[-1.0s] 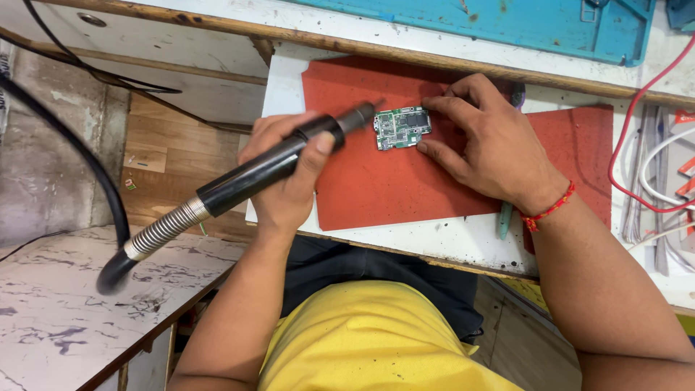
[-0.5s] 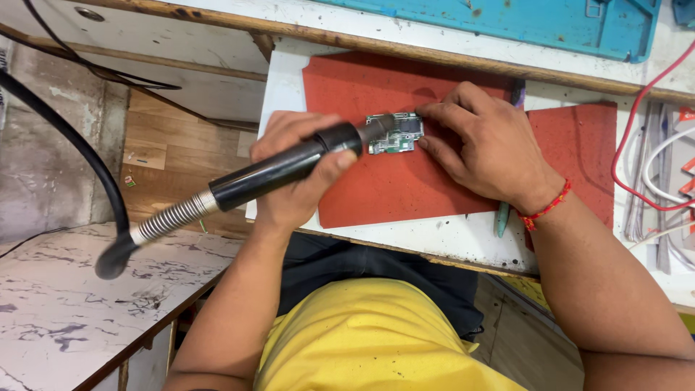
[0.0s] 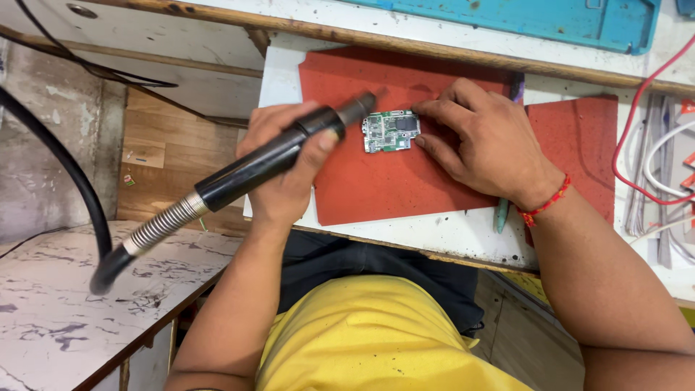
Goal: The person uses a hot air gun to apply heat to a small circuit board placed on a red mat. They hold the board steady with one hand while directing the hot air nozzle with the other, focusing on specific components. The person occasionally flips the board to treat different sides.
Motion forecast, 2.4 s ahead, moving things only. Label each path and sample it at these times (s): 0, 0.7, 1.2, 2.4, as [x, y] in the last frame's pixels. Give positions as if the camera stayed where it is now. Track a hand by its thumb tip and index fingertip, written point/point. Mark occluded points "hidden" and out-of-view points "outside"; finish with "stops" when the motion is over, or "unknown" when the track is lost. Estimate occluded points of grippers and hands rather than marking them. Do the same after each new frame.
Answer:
black hot air gun: [264, 164] [274, 157] [278, 160] [272, 169]
small green circuit board: [391, 130] [392, 126] [392, 126] [401, 119]
left hand: [336, 136]/[317, 112] [347, 135]/[329, 108] [356, 145]/[336, 113] [349, 152]/[335, 123]
right hand: [421, 138]/[420, 112] [421, 133]/[420, 107] [420, 133]/[418, 107] [433, 128]/[433, 100]

